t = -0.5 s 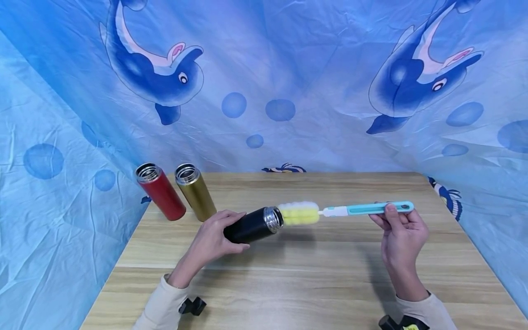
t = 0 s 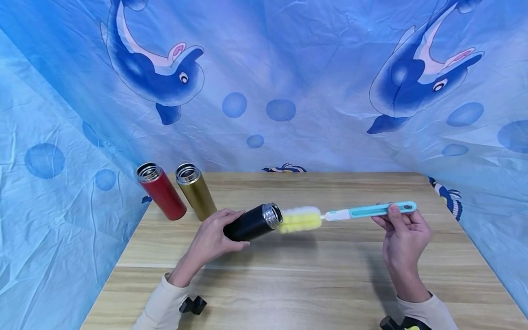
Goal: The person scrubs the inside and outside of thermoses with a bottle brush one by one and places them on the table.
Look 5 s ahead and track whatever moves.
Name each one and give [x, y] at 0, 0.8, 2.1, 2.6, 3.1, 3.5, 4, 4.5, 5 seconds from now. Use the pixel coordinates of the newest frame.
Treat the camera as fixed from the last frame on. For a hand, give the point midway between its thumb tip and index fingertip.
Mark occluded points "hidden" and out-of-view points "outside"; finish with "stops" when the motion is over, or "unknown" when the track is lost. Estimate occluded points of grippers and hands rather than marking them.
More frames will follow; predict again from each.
black thermos: [244, 228] [245, 228] [244, 228] [247, 235] [251, 238] [255, 238] [267, 243] stops
yellow sponge bottle brush with turquoise handle: [346, 214] [347, 220] [348, 218] [352, 213] [360, 208] [358, 202] [346, 201] [336, 200] [335, 200]
left hand: [242, 229] [243, 230] [243, 227] [246, 231] [248, 233] [251, 228] [260, 231] stops
right hand: [389, 205] [393, 206] [397, 205] [402, 203] [410, 202] [408, 201] [394, 200] [381, 200] [380, 200]

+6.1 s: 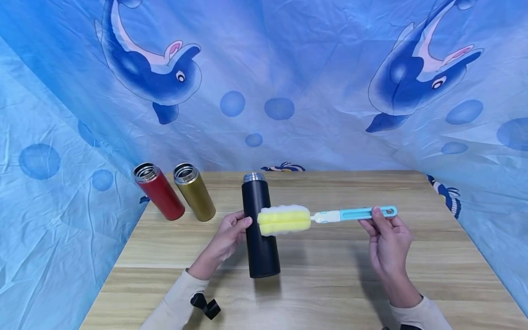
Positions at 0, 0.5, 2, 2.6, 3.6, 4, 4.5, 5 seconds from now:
black thermos: [260, 226] [260, 222] [265, 233] [266, 237] [266, 239] stops
yellow sponge bottle brush with turquoise handle: [328, 216] [320, 233] [320, 217] [325, 208] [328, 199] stops
left hand: [251, 218] [250, 216] [255, 223] [258, 225] [263, 233] stops
right hand: [373, 209] [364, 219] [364, 206] [369, 200] stops

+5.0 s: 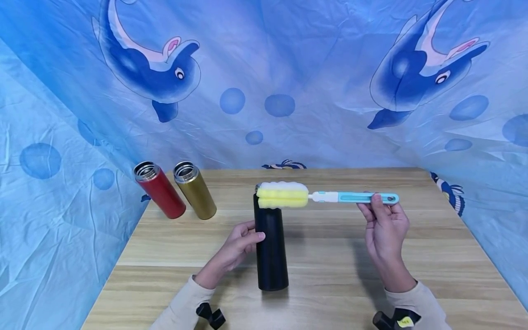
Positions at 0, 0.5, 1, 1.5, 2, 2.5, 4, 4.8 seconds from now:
black thermos: [270, 238] [266, 238] [263, 232] [258, 223] [256, 219] [258, 221] [263, 231] [269, 235]
yellow sponge bottle brush with turquoise handle: [328, 196] [327, 199] [322, 207] [319, 216] [315, 230] [315, 232] [323, 217] [331, 204]
left hand: [264, 232] [259, 230] [254, 225] [247, 217] [247, 215] [249, 216] [254, 227] [259, 229]
right hand: [374, 195] [374, 196] [368, 203] [364, 207] [360, 214] [360, 213] [368, 203] [380, 203]

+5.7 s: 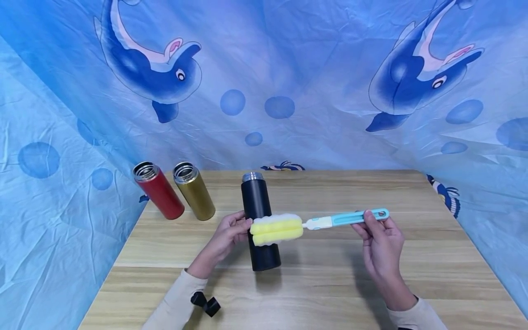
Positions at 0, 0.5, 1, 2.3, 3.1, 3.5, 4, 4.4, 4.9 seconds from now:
black thermos: [261, 223] [256, 213] [254, 208] [252, 204] [251, 203] [248, 200] [245, 196] [244, 194] [241, 190]
yellow sponge bottle brush with turquoise handle: [319, 223] [318, 230] [320, 239] [320, 241] [327, 240] [334, 238] [347, 230] [360, 222] [380, 211]
left hand: [250, 220] [247, 210] [243, 204] [240, 202] [240, 201] [237, 199] [237, 196] [235, 194] [233, 192]
right hand: [365, 212] [363, 218] [365, 224] [362, 229] [370, 228] [379, 226] [393, 221] [407, 217] [424, 213]

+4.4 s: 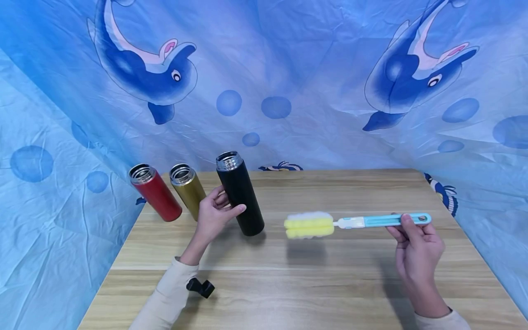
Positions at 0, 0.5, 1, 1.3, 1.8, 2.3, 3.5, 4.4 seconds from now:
yellow sponge bottle brush with turquoise handle: [357, 222] [377, 210] [387, 204] [390, 205] [392, 205] [389, 206] [372, 211] [362, 217]
right hand: [404, 216] [421, 212] [425, 215] [425, 217] [421, 221] [419, 225] [385, 232] [371, 243]

